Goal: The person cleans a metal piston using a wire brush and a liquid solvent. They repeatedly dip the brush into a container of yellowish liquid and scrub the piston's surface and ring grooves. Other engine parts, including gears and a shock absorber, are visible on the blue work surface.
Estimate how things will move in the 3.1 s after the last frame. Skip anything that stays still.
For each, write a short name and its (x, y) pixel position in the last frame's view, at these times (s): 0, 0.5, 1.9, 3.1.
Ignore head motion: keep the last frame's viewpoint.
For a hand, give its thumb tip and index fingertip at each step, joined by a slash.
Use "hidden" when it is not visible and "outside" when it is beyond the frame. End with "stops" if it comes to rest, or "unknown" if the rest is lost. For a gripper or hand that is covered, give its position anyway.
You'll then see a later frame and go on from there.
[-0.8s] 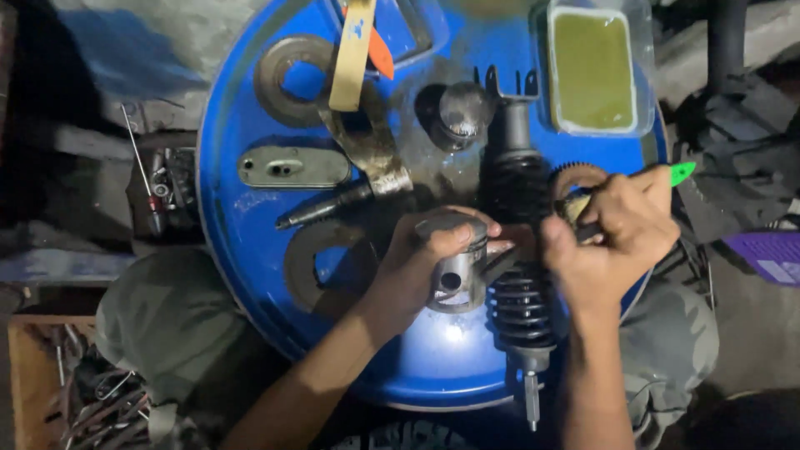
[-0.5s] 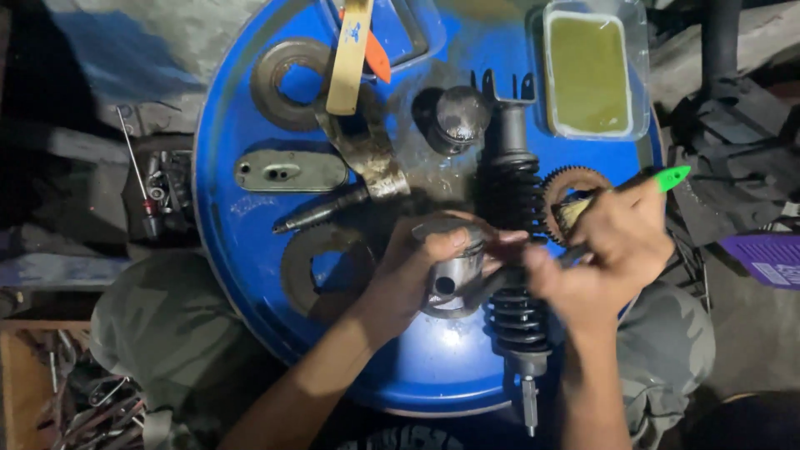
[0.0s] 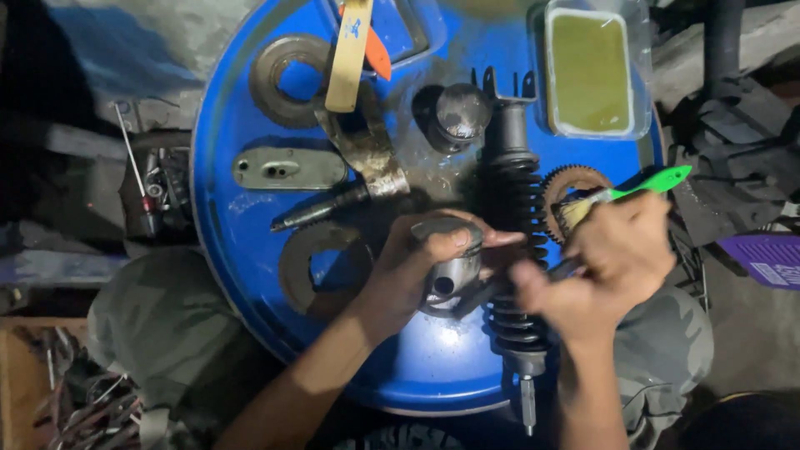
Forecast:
dark-handled wire brush: (512, 283) (514, 280) (537, 252) (549, 251)
right hand: (519, 271)/(570, 276) (530, 268)/(572, 273) (552, 234)/(591, 255) (559, 235)/(608, 266)

